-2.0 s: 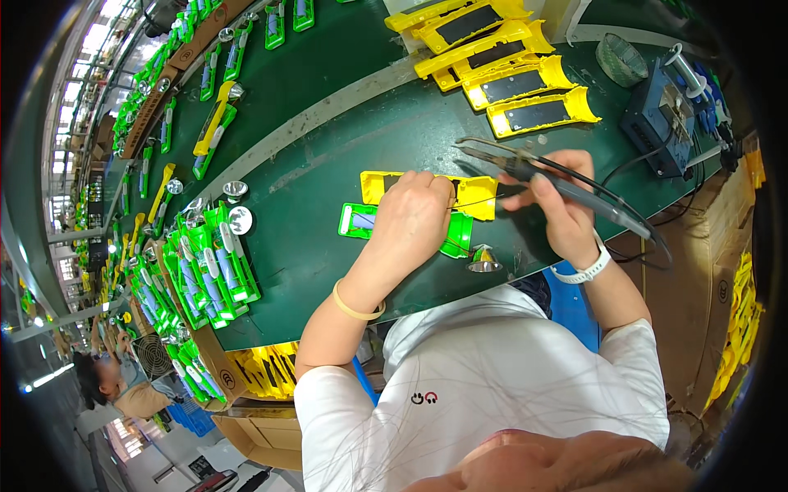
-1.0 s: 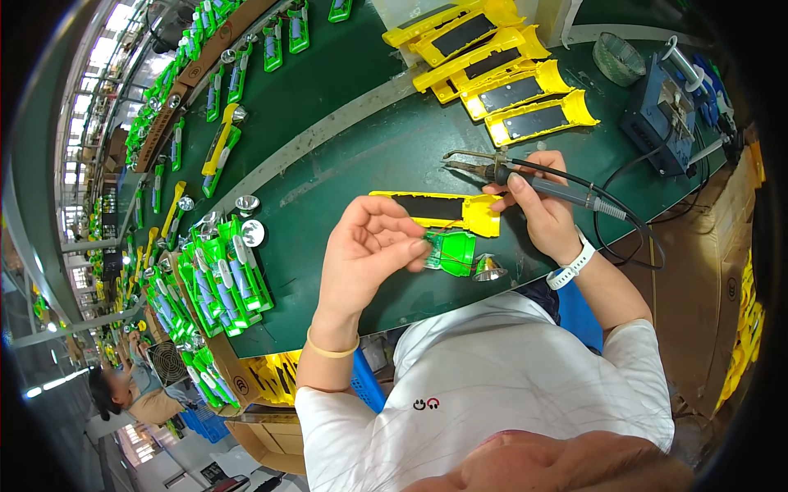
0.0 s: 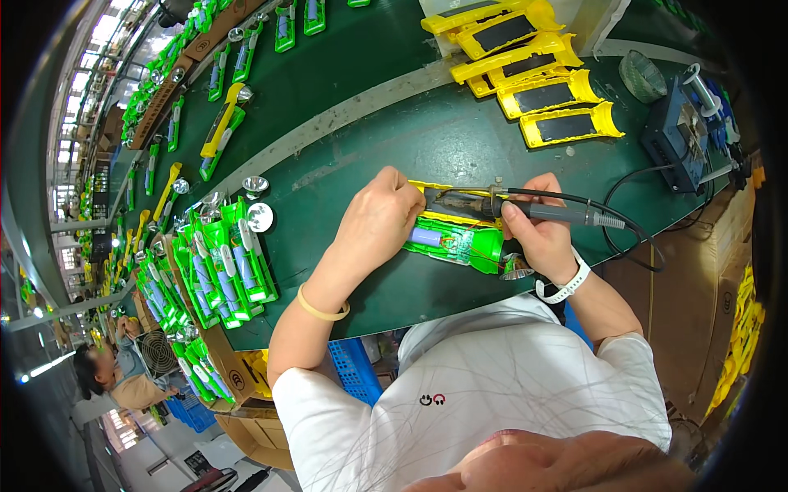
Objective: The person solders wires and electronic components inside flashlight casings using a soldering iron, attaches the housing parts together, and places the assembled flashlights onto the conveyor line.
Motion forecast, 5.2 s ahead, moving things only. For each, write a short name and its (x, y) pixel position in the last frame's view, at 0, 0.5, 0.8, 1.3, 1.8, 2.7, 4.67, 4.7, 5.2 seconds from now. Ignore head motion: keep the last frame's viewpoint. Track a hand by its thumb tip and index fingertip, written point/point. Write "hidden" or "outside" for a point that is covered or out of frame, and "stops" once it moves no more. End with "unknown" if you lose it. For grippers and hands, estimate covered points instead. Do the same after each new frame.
soldering iron with gray handle: (523, 209) (523, 210) (586, 143) (586, 174) (583, 174) (573, 179) (561, 233) (562, 233) (575, 237)
yellow flashlight housing with solar panel: (458, 205) (469, 208) (503, 210) (514, 218) (529, 279) (342, 60) stops
green flashlight body with battery and reflector: (443, 241) (443, 241) (443, 241) (443, 241) (464, 271) (336, 85) stops
yellow flashlight housing with solar panel: (569, 125) (569, 125) (563, 124) (492, 141) (488, 147) (482, 149) (472, 173) stops
green flashlight body with battery and reflector: hidden hidden hidden hidden hidden (266, 37) (492, 214) stops
left hand: (414, 207)/(416, 202) (415, 206)/(411, 208) (414, 207)/(413, 206) (415, 210)/(414, 203) (420, 262)/(429, 234) (273, 54)/(242, 52) (461, 227)/(460, 220) (461, 227)/(460, 220) (452, 225)/(444, 198)
right hand: (502, 210)/(519, 197) (506, 211)/(521, 196) (558, 130)/(557, 126) (583, 162)/(576, 147) (573, 165)/(562, 146) (580, 193)/(571, 173) (542, 232)/(557, 220) (543, 233)/(558, 221) (566, 232)/(576, 221)

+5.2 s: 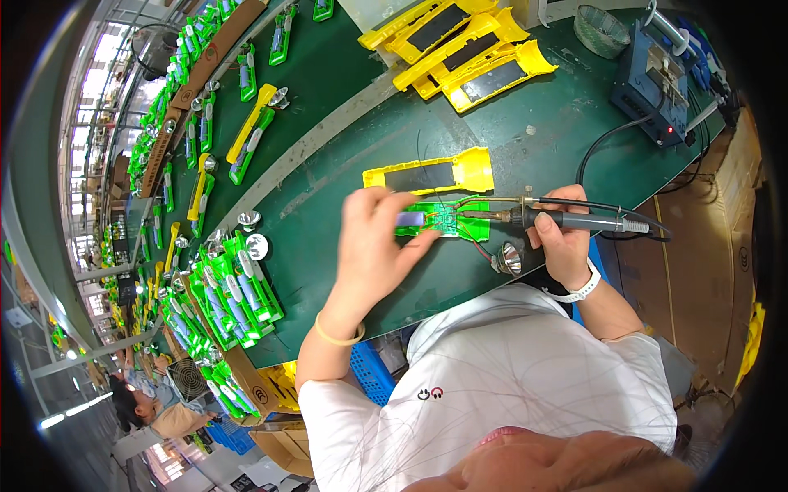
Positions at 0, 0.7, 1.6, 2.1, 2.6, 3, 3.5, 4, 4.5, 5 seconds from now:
soldering iron with gray handle: (548, 220) (545, 225) (568, 205) (526, 133) (567, 172) (570, 171) (581, 169) (581, 169) (552, 190) (543, 192)
yellow flashlight housing with solar panel: (427, 176) (427, 176) (427, 176) (428, 176) (424, 194) (424, 192) (423, 191) (430, 192) stops
left hand: (419, 230)/(402, 206) (421, 243)/(434, 230) (438, 211)/(421, 162) (447, 203)/(449, 192) (436, 201)/(435, 195) (440, 202)/(437, 194) (440, 196)/(429, 186) (439, 192)/(423, 181) (441, 206)/(442, 199) (440, 206)/(443, 201)
right hand: (536, 217)/(548, 203) (532, 222)/(547, 210) (570, 197)/(570, 185) (516, 129)/(515, 120) (558, 165)/(563, 154) (563, 164)/(568, 154) (577, 158)/(578, 150) (576, 158)/(577, 150) (540, 188)/(552, 174) (521, 197)/(536, 181)

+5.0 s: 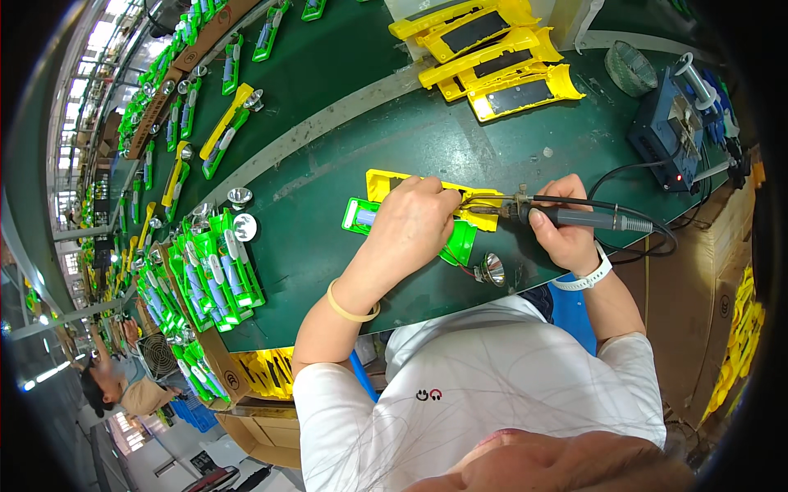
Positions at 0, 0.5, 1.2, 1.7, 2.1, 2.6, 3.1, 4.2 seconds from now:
soldering iron with gray handle: (550, 215) (579, 221) (550, 185) (546, 191) (551, 189) (505, 207) (488, 211) (602, 148)
left hand: (445, 213)/(449, 207) (446, 208)/(449, 205) (447, 216)/(449, 215) (442, 222)/(435, 211) (406, 223)/(404, 217) (388, 209)/(393, 200) (389, 206)/(390, 200) (385, 194)/(387, 186)
right hand: (528, 216)/(546, 203) (565, 215)/(580, 203) (532, 175)/(537, 163) (529, 185)/(535, 171) (530, 186)/(541, 172) (487, 205)/(506, 191) (466, 212)/(484, 196) (631, 146)/(599, 120)

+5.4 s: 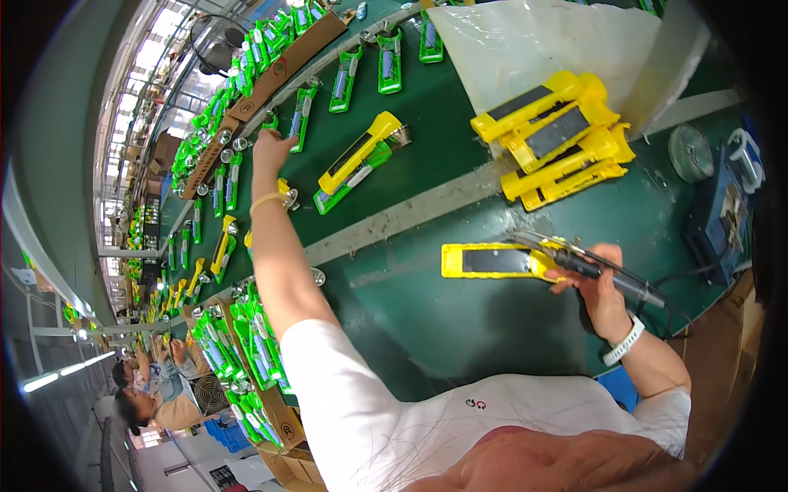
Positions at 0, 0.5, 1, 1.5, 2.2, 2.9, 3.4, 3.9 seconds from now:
soldering iron with gray handle: (591, 269) (590, 264) (649, 280) (595, 321) (590, 328) (605, 331) (600, 333) (593, 331)
yellow flashlight housing with solar panel: (502, 261) (503, 261) (502, 278) stops
green flashlight body with battery and reflector: (270, 129) (359, 194) (496, 336) stops
left hand: (299, 138)/(277, 130) (335, 235)/(331, 198) (470, 333)/(480, 313) (491, 343)/(493, 339) (490, 329)/(490, 324) (452, 346)/(438, 338) (481, 336)/(496, 330) (482, 342)/(498, 333)
right hand: (609, 272)/(586, 252) (605, 259)/(583, 241) (662, 282)/(648, 260) (591, 317)/(599, 303) (568, 329)/(585, 316) (591, 328)/(607, 314) (584, 329)/(599, 317) (571, 331)/(588, 318)

